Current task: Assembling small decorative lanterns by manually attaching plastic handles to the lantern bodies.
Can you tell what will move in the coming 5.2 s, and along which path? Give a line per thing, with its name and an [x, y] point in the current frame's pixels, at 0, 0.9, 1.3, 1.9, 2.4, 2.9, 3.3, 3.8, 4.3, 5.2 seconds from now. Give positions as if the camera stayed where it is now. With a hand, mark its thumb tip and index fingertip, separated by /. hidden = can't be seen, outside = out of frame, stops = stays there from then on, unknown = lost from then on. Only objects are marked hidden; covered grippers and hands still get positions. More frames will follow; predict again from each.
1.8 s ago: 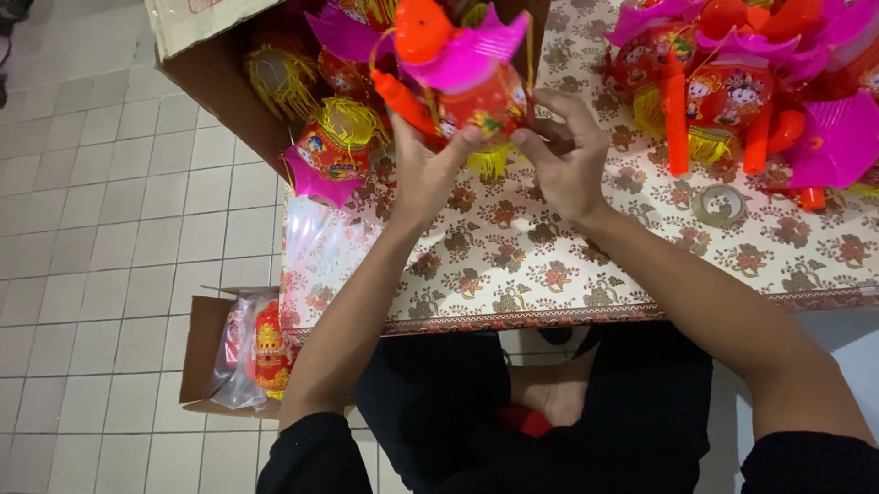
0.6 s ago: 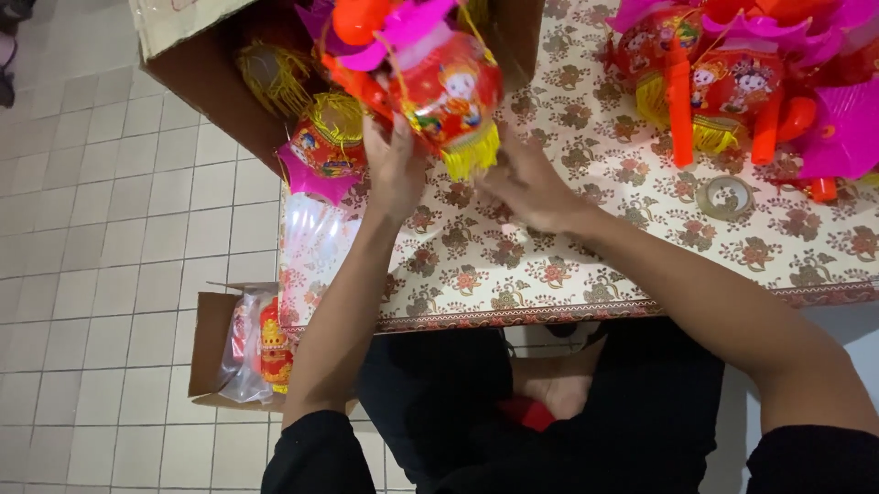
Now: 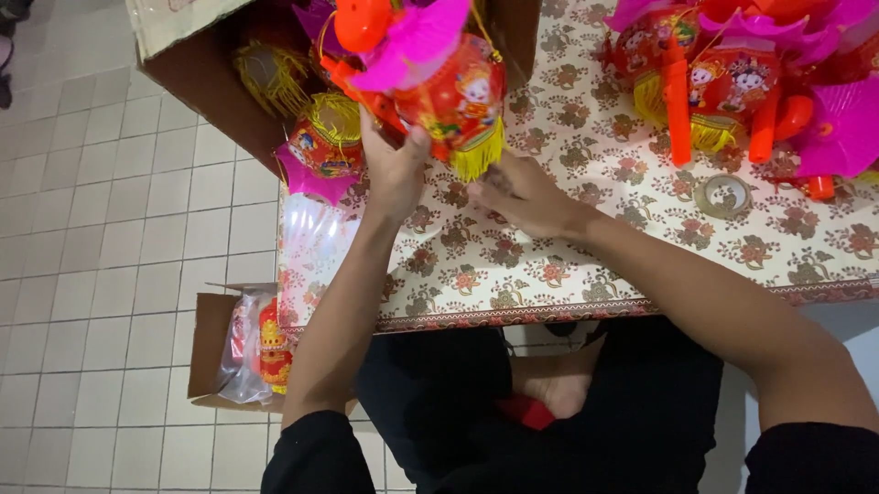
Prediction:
red lantern with pink roof: [442, 82] [450, 99] [451, 118] [466, 139] [430, 153] [463, 168] [488, 111] [531, 98] [560, 78] [535, 36]
left hand: [431, 125]/[388, 56] [422, 148]/[404, 75] [419, 172]/[406, 68] [423, 185]/[430, 79] [403, 185]/[433, 93] [443, 199]/[449, 106] [474, 155]/[452, 86] [440, 112]/[451, 107] [432, 104]/[442, 66] [499, 95]/[463, 42]
right hand: [471, 184]/[468, 187] [490, 173]/[482, 178] [545, 128]/[523, 97] [509, 123]/[516, 100] [504, 139]/[502, 143] [511, 129]/[518, 126] [521, 159]/[524, 54] [589, 77]/[534, 55] [620, 58]/[541, 51] [544, 78]/[592, 16]

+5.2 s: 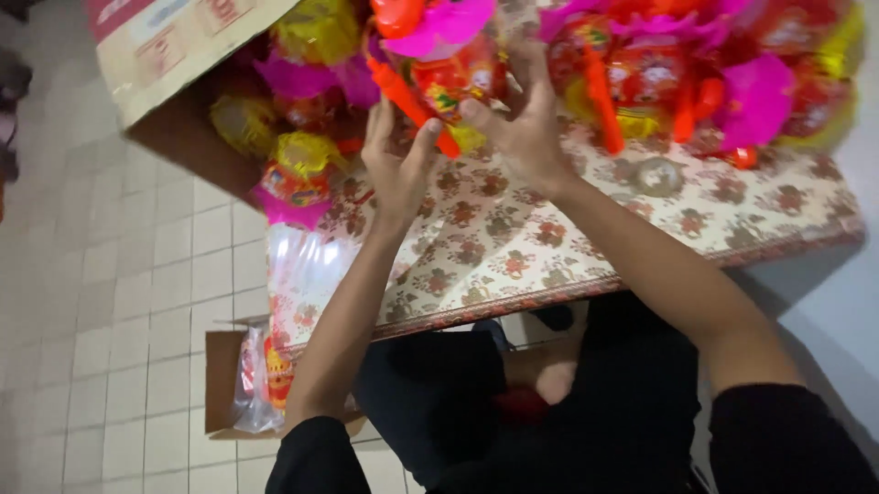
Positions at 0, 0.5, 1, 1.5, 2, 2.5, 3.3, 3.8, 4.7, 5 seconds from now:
red lantern with pink roof: [453, 66] [630, 21] outside outside hidden hidden hidden hidden hidden hidden
red lantern with pink roof: [298, 181] [298, 181] [298, 181] [298, 181] [298, 181] [276, 167] [447, 96] [357, 82] [335, 150] [342, 168]
orange plastic handle stick: [349, 145] [349, 145] [349, 145] [349, 145] hidden hidden [443, 228] [472, 175] [479, 138] [488, 132]
left hand: [435, 117]/[398, 77] [578, 50]/[581, 16] outside outside [503, 58]/[500, 78] [219, 234]/[251, 249] [413, 163]/[430, 112] [357, 99]/[412, 107] [380, 174]/[373, 170] [398, 217]/[383, 190]
right hand: [462, 100]/[495, 44] [682, 45]/[700, 5] unknown

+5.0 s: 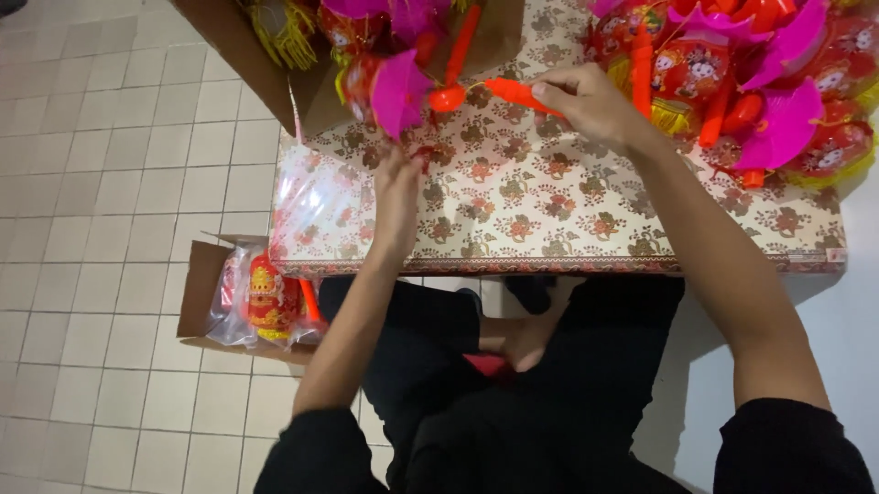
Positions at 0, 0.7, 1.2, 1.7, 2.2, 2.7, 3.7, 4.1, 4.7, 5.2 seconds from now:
red lantern with pink roof: [379, 91] [373, 117] stops
orange plastic handle stick: [522, 95] [538, 110] [532, 129] [537, 127] [535, 129] [534, 130] [532, 125] [542, 121] [532, 107] [533, 101]
left hand: [422, 153]/[411, 126] [520, 115]/[521, 92] [511, 133]/[507, 114] [510, 135]/[508, 111] [510, 122]/[507, 107] [508, 122]/[509, 106] [507, 119]/[495, 119] [506, 145]/[509, 108] [503, 112]/[500, 94] [497, 105]/[496, 85]
right hand: [534, 95]/[522, 107] [527, 109]/[525, 101] [528, 125]/[527, 116] [530, 128]/[531, 112] [529, 125]/[528, 112] [527, 129]/[524, 115] [539, 119]/[546, 117] [527, 117]/[541, 97] [550, 109]/[567, 102] [550, 96]/[556, 92]

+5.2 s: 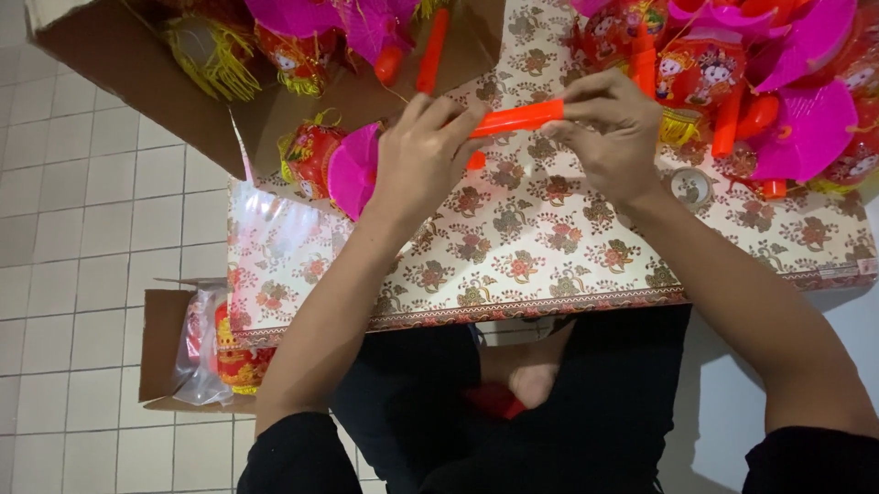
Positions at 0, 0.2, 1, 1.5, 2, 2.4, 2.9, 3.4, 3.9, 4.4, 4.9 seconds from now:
orange plastic handle stick: [519, 118] [520, 129] [540, 155] [531, 134] [515, 141] [510, 149] stops
left hand: [483, 132]/[480, 109] [488, 140]/[492, 113] [510, 167]/[516, 113] [458, 152]/[474, 140] [481, 146]/[492, 132] [496, 164]/[490, 152] [493, 160]/[495, 150] [490, 168]/[485, 159] [492, 166]/[491, 154] [492, 163]/[491, 152] [493, 158]/[494, 149]
right hand: [546, 120]/[552, 115] [547, 134]/[566, 126] [531, 167]/[539, 142] [536, 129]/[518, 116] [516, 146]/[519, 125] [529, 153]/[518, 141] [516, 160]/[523, 151] [519, 154]/[519, 151] [514, 163]/[522, 150] [516, 161]/[518, 150] [519, 157]/[515, 142]

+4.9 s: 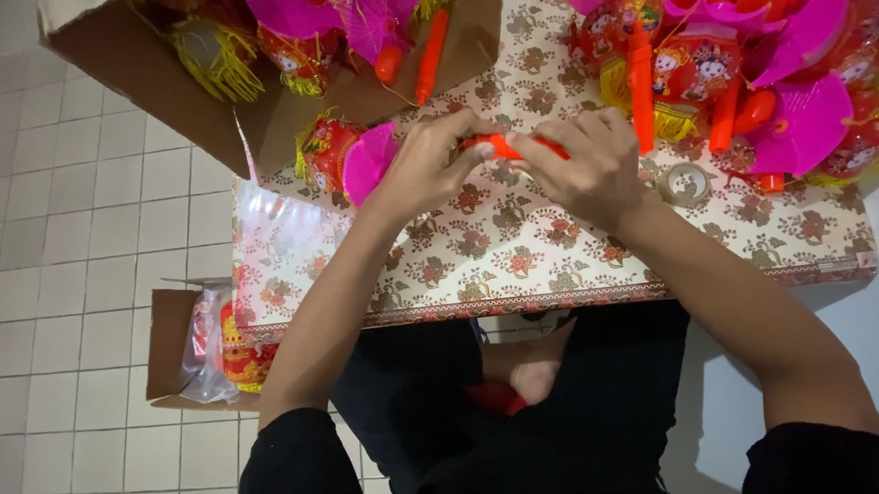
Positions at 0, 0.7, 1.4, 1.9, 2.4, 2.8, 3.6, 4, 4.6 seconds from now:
red lantern with pink roof: [343, 158] [343, 158] [343, 158] [343, 158] [343, 158] [395, 132] [418, 103] [481, 123] [460, 105]
orange plastic handle stick: [514, 147] [513, 147] [522, 155] [519, 162] [517, 162] [527, 111] [530, 124] [596, 102] [550, 70]
left hand: [491, 153]/[493, 144] [496, 162]/[497, 135] [493, 147]/[496, 135] [490, 134]/[498, 131] [491, 145]/[503, 143] [452, 95]/[425, 49] [448, 147]/[405, 90] [513, 145]/[453, 89] [489, 120]/[427, 88]
right hand: [518, 152]/[514, 137] [524, 145]/[525, 140] [512, 170]/[512, 150] [522, 143]/[516, 167] [521, 155]/[518, 170] [542, 116]/[532, 121] [539, 116]/[544, 106] [531, 142]/[535, 131] [521, 141]/[522, 131]

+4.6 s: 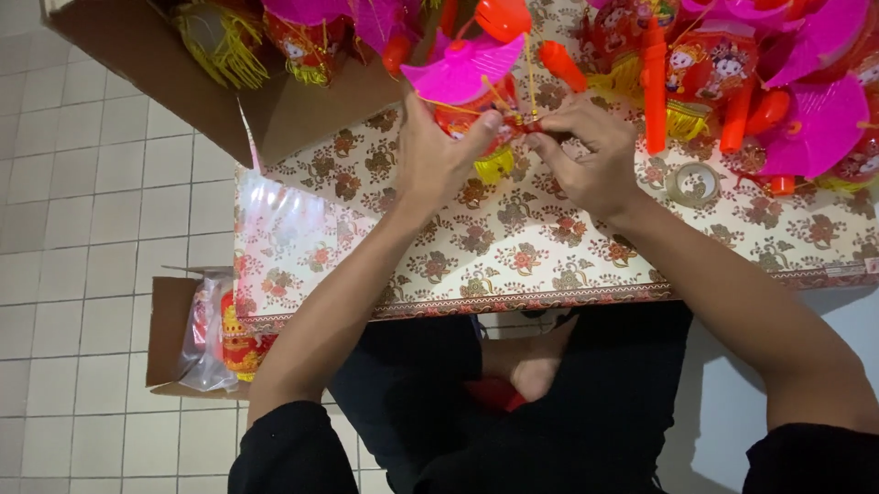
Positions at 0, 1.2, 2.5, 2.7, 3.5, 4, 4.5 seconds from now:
red lantern with pink roof: [470, 99] [462, 89] [479, 91] [473, 96] [455, 120] [499, 127] [468, 145]
orange plastic handle stick: [562, 65] [516, 36] [530, 36] [543, 56] [532, 113] [568, 155] [507, 236]
left hand: [498, 115]/[436, 81] [494, 119]/[420, 81] [469, 120]/[465, 75] [434, 103]/[455, 76] [399, 99]/[440, 70] [445, 103]/[473, 93] [392, 100]/[471, 104]
right hand: [530, 137]/[532, 127] [531, 140]/[533, 147] [514, 161]/[526, 165] [523, 160]/[525, 164] [574, 149]/[580, 173] [553, 118]/[548, 138] [532, 139]/[524, 133]

